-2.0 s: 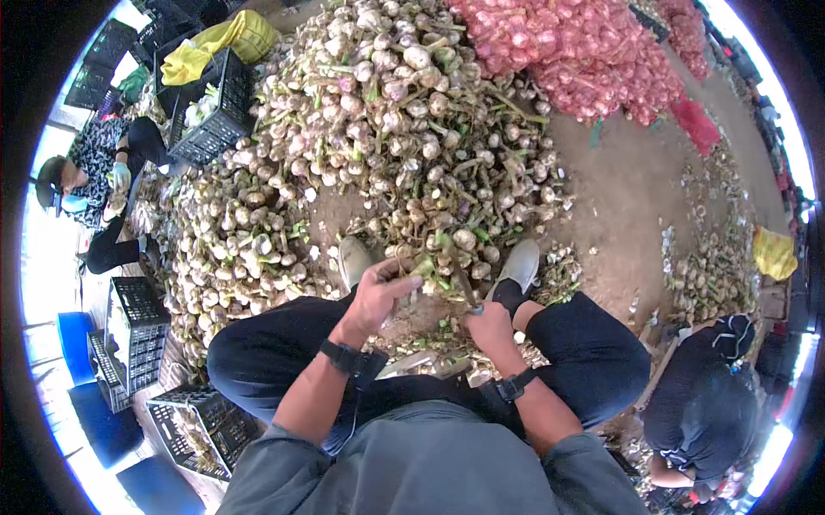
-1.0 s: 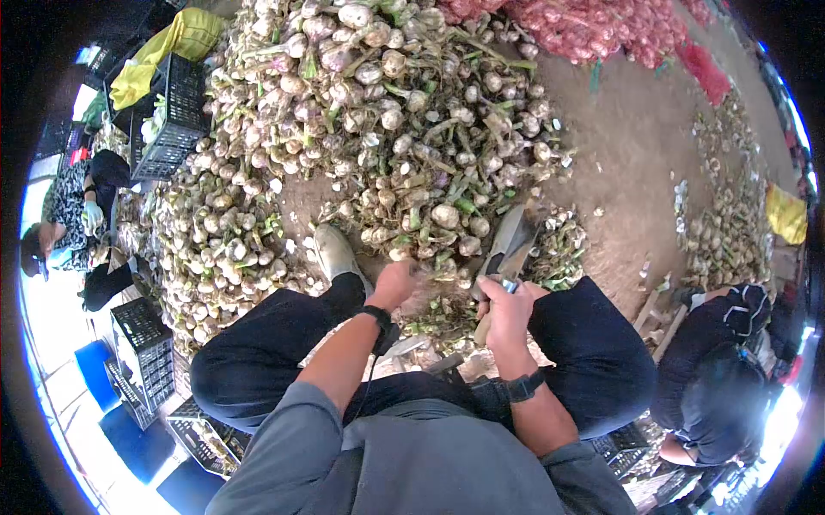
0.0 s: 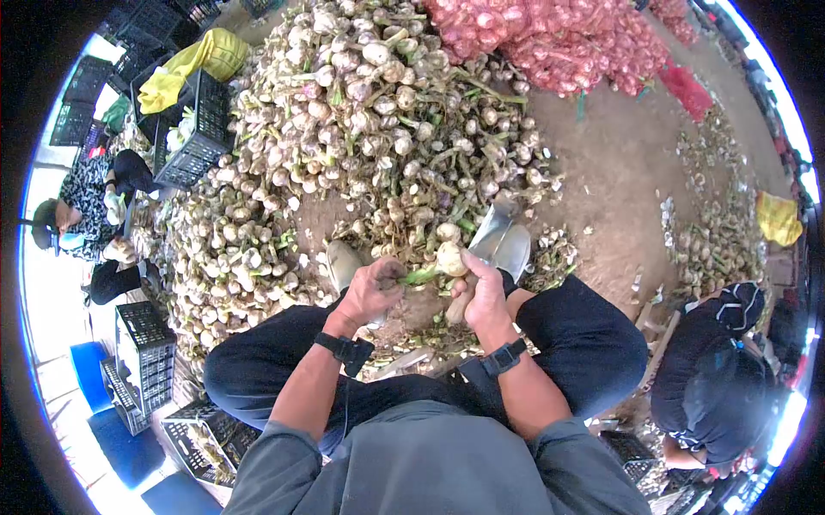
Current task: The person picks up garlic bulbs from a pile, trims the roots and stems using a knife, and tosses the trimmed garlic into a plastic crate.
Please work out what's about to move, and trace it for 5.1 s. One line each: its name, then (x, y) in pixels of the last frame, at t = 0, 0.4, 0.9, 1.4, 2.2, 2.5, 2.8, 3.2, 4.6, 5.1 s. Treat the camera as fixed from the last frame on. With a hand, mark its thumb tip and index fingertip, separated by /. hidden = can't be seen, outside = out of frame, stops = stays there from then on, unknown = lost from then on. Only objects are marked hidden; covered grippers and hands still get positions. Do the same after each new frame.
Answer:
broad-bladed knife: (481, 251) (446, 241) (403, 299) (448, 275) (450, 274) (457, 257) (427, 275) (428, 293) (492, 258) (473, 271)
garlic bulb with green stem: (449, 259) (421, 274) (407, 279) (390, 305) (366, 287) (383, 316) (388, 296) (380, 287) hidden hidden
large garlic bulb: hidden hidden hidden hidden hidden hidden hidden hidden (420, 280) (444, 293)
left hand: (404, 290)/(404, 269) (440, 296)/(429, 266) (424, 299)/(420, 283) (412, 321)/(405, 300) (343, 273)/(373, 263) (396, 322)/(408, 311) (408, 308)/(400, 292) (403, 296)/(397, 279) (413, 289)/(420, 281) (435, 292)/(435, 289)
right hand: (466, 252)/(462, 255) (431, 269)/(441, 263) (431, 321)/(440, 309) (459, 296)/(465, 286) (430, 293)/(423, 295) (433, 289)/(432, 286) (429, 300)/(440, 288) (418, 303)/(430, 296) (472, 279)/(476, 276) (454, 287)/(460, 282)

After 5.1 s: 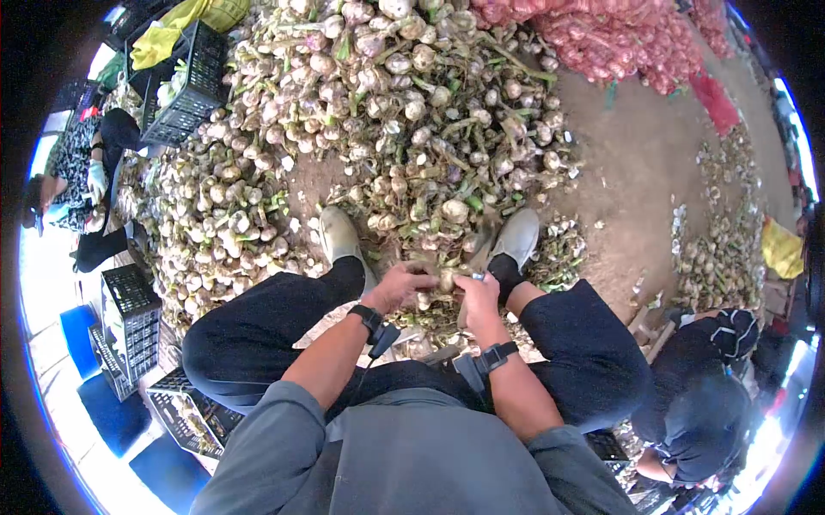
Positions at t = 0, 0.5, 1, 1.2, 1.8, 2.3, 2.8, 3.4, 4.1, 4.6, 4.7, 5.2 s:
broad-bladed knife: (478, 259) (482, 248) (468, 260) (414, 318) (459, 282) (386, 319) (407, 318) (452, 278) (412, 287) (469, 255) (472, 252) (545, 245)
large garlic bulb: (445, 279) (434, 278) (409, 294) (404, 286) (391, 312) (393, 287) (394, 299) (411, 318) (364, 292) (335, 279) (253, 264) hidden
left hand: (435, 278)/(436, 273) (422, 270)/(414, 252) (433, 328)/(424, 284) (416, 316)/(418, 293) (412, 341)/(410, 309) (397, 302)/(390, 289) (399, 308)/(396, 299) (417, 355)/(406, 286) (404, 305)/(401, 278) (337, 260)/(338, 252) (249, 253)/(256, 248) (422, 305)/(434, 295)
right hand: (456, 275)/(463, 269) (453, 267)/(457, 269) (446, 300)/(454, 288) (443, 341)/(450, 322) (479, 317)/(486, 306) (413, 347)/(423, 337) (438, 337)/(442, 321) (441, 309)/(428, 305) (424, 319)/(434, 302) (454, 291)/(465, 291) (455, 284)/(462, 286) (510, 254)/(513, 256)

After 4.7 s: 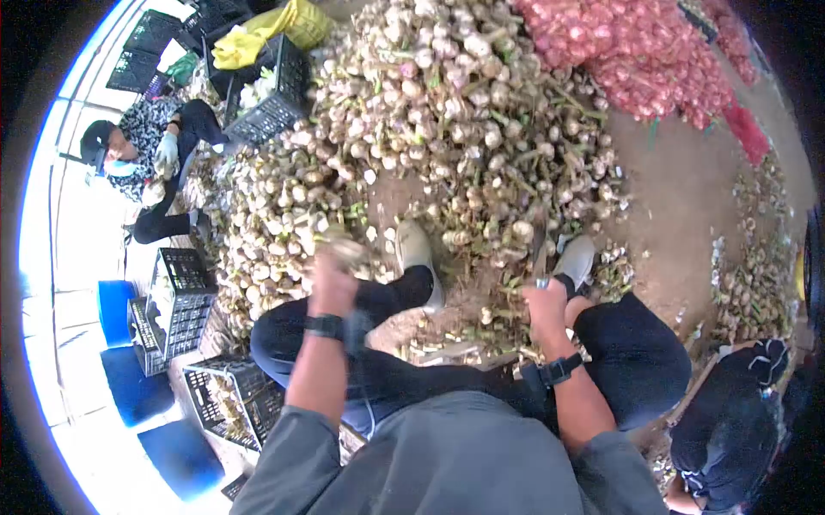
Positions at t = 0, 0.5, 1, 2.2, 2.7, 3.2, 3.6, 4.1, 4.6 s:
broad-bladed knife: (540, 261) (603, 249) (611, 254) (491, 306) (488, 309) (545, 281) (525, 296) (538, 275) (595, 257)
small garlic bulb: hidden hidden (488, 324) (478, 289) (480, 289) (507, 295) (483, 278) (463, 258) (307, 244)
left hand: (340, 240)/(345, 238) (490, 311)/(501, 304) (487, 329)/(484, 323) (506, 322)/(495, 279) (499, 317)/(499, 288) (512, 294)/(514, 261) (508, 281)/(507, 270) (487, 266)/(487, 256) (306, 224)/(316, 224)
right hand: (524, 289)/(529, 291) (575, 255)/(578, 258) (584, 261)/(585, 263) (509, 334)/(519, 322) (509, 326)/(522, 321) (526, 295)/(518, 297) (510, 307)/(518, 297) (526, 308)/(536, 308) (569, 264)/(571, 266)

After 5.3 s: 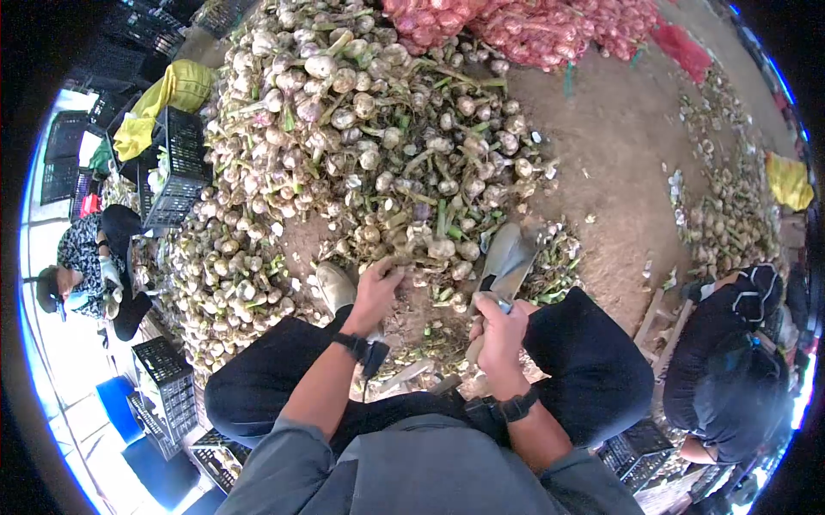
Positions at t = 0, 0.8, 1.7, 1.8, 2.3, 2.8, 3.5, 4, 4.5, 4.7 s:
broad-bladed knife: (505, 279) (440, 360) (446, 341) (427, 326) (433, 317) (490, 302) (429, 333) (368, 322) (427, 312) (434, 306)
garlic bulb with thick stem: (396, 264) (388, 340) (363, 359) (377, 347) (410, 349) (462, 323) (361, 331) (346, 356) (301, 334) (209, 362)
left hand: (403, 274)/(404, 260) (411, 362)/(405, 334) (389, 382)/(386, 358) (392, 365)/(387, 345) (398, 379)/(396, 343) (410, 360)/(398, 323) (382, 331)/(371, 317) (365, 361)/(373, 340) (290, 326)/(298, 322) (190, 358)/(196, 343)
right hand: (480, 295)/(482, 297) (425, 361)/(431, 348) (437, 351)/(446, 339) (408, 363)/(422, 345) (408, 355)/(414, 338) (479, 309)/(467, 313) (426, 344)/(436, 338) (377, 354)/(371, 337) (426, 335)/(438, 322) (436, 327)/(450, 316)

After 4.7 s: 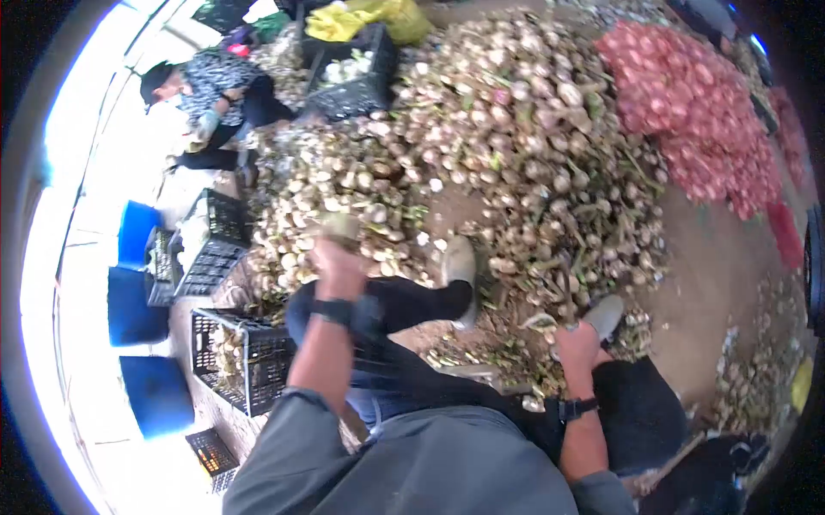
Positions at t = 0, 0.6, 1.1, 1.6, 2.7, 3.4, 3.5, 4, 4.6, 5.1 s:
broad-bladed knife: (567, 315) (676, 319) (672, 306) (632, 294) (535, 322) (588, 311) (594, 315) (567, 323) (607, 316) (626, 314)
garlic bulb with long stem: hidden hidden hidden (512, 269) (527, 307) (551, 324) (551, 326) (534, 308) (374, 226) hidden
left hand: (321, 223)/(338, 215) (525, 284)/(513, 270) (512, 279)/(507, 259) (517, 282)/(514, 264) (541, 334)/(540, 315) (559, 336)/(562, 286) (557, 333)/(558, 281) (553, 317)/(549, 306) (368, 216)/(386, 219) (548, 269)/(535, 263)
right hand: (562, 331)/(571, 330) (651, 319)/(651, 321) (646, 305)/(647, 310) (610, 303)/(611, 307) (550, 347)/(558, 338) (570, 323)/(563, 315) (571, 327)/(566, 316) (560, 327)/(566, 318) (577, 326)/(581, 327) (602, 317)/(604, 323)

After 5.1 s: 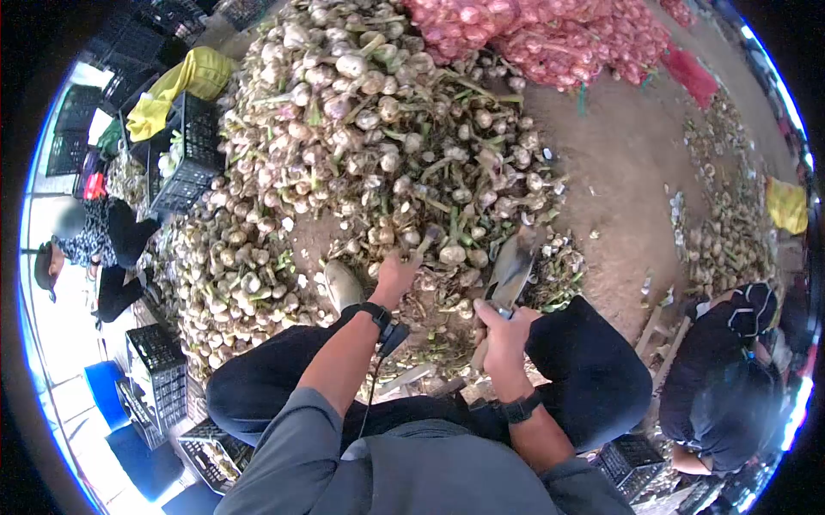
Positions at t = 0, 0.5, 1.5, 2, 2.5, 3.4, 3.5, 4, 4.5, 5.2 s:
broad-bladed knife: (509, 281) (495, 280) (394, 367) (392, 366) (455, 314) (423, 358) (404, 339) (478, 300) (499, 286) (498, 280)
purplish garlic bulb: (419, 251) (453, 294) (391, 339) (388, 342) (380, 372) (372, 344) (373, 344) (227, 329) hidden hidden
left hand: (417, 258)/(404, 256) (400, 322)/(400, 316) (407, 359)/(405, 331) (402, 362)/(407, 352) (401, 380)/(394, 355) (395, 348)/(398, 327) (395, 347)/(395, 324) (216, 326)/(222, 317) (386, 275)/(377, 271) (371, 287)/(372, 287)
right hand: (479, 301)/(486, 304) (482, 286)/(471, 291) (422, 385)/(430, 376) (429, 375)/(437, 370) (461, 340)/(470, 334) (408, 365)/(417, 352) (414, 361)/(421, 349) (455, 332)/(464, 330) (473, 307)/(481, 302) (468, 305)/(476, 303)

